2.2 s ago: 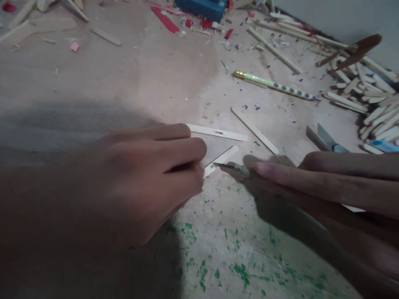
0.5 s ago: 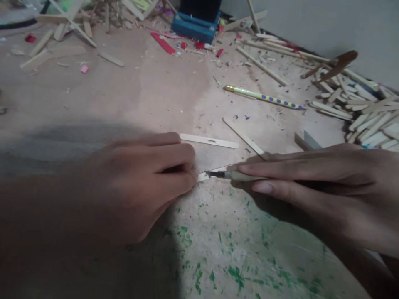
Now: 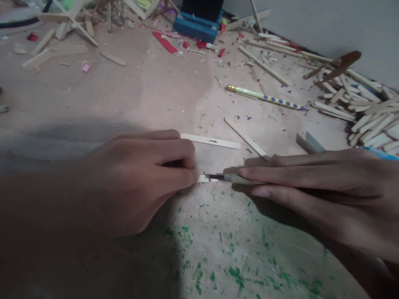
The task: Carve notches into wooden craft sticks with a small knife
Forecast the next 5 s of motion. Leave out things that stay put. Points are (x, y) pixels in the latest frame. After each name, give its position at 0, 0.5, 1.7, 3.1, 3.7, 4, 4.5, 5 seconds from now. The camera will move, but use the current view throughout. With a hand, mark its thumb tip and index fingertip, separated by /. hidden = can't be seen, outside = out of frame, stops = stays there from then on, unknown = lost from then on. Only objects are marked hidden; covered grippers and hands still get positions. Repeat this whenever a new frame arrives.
small carving knife with pale handle: (240, 179) (237, 179) (248, 180) (261, 162) (245, 205) (240, 204) (240, 204) (250, 194)
notched wooden craft stick: (207, 179) (207, 180) (206, 180) (205, 196) (204, 200) (203, 200) (203, 200) (213, 187)
left hand: (179, 167)/(173, 195) (177, 166)/(170, 195) (185, 161)/(181, 193) (189, 172)/(190, 195) (192, 173)/(182, 199) (192, 173)/(175, 201) (194, 175)/(175, 201) (204, 227)/(192, 239)
right hand: (255, 185)/(232, 178) (265, 184)/(237, 181) (255, 187)/(246, 172) (265, 169)/(261, 152) (262, 210)/(231, 198) (260, 205)/(216, 203) (265, 209)/(234, 205) (264, 194)/(241, 191)

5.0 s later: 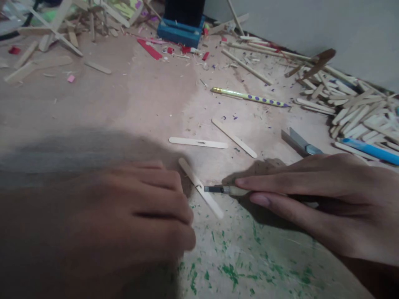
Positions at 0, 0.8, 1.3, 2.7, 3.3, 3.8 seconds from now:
small carving knife with pale handle: (238, 191) (231, 189) (230, 191) (229, 191) (231, 188) (242, 178)
left hand: (191, 227)/(183, 239) (171, 170)/(176, 192) (177, 173)/(173, 197) (176, 178)/(174, 199) (178, 182)/(182, 192) (173, 182)/(188, 191)
right hand: (251, 190)/(229, 189) (264, 194)/(223, 187) (254, 197)/(216, 187) (244, 212)/(213, 185) (242, 197)/(217, 183) (249, 184)/(235, 174)

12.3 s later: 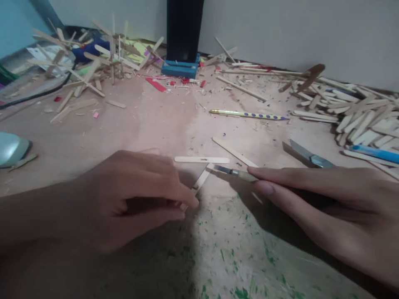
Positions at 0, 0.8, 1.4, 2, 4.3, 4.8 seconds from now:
small carving knife with pale handle: (248, 177) (238, 198) (240, 204) (236, 203) hidden hidden
notched wooden craft stick: (196, 188) (198, 210) (206, 200) stops
left hand: (181, 200)/(198, 210) (173, 185)/(193, 199) (210, 222)/(208, 193) (177, 184)/(189, 206) (184, 191)/(184, 207) unknown
right hand: (258, 178)/(245, 173) (256, 199)/(227, 188) (255, 205)/(230, 203) (253, 204)/(220, 204) unknown

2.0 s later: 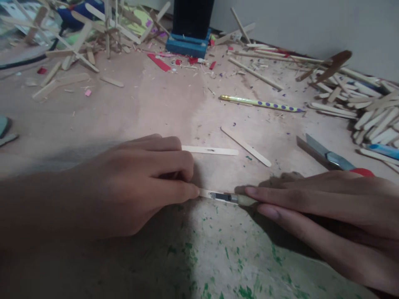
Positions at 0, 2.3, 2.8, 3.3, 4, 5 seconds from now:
small carving knife with pale handle: (246, 200) hidden hidden (244, 204) (244, 202) (254, 204)
left hand: (181, 176)/(192, 200) (188, 184)/(187, 201) unknown

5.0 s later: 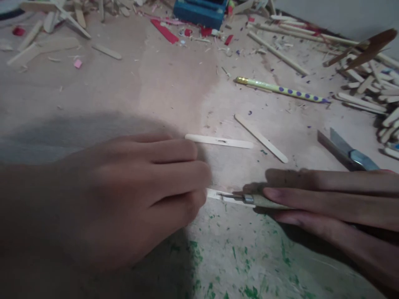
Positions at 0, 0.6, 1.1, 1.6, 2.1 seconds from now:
small carving knife with pale handle: (262, 201) (263, 201) (274, 194) (269, 189) (264, 174)
notched wooden craft stick: (221, 196) (220, 197) (220, 196) (217, 206) (213, 215)
left hand: (199, 189)/(175, 202) (200, 193)/(174, 205) (193, 198)/(177, 200) unknown
right hand: (260, 236)/(258, 208) (303, 212)/(265, 198) (305, 205)/(280, 181) (295, 190)/(267, 174) (267, 140)/(260, 155)

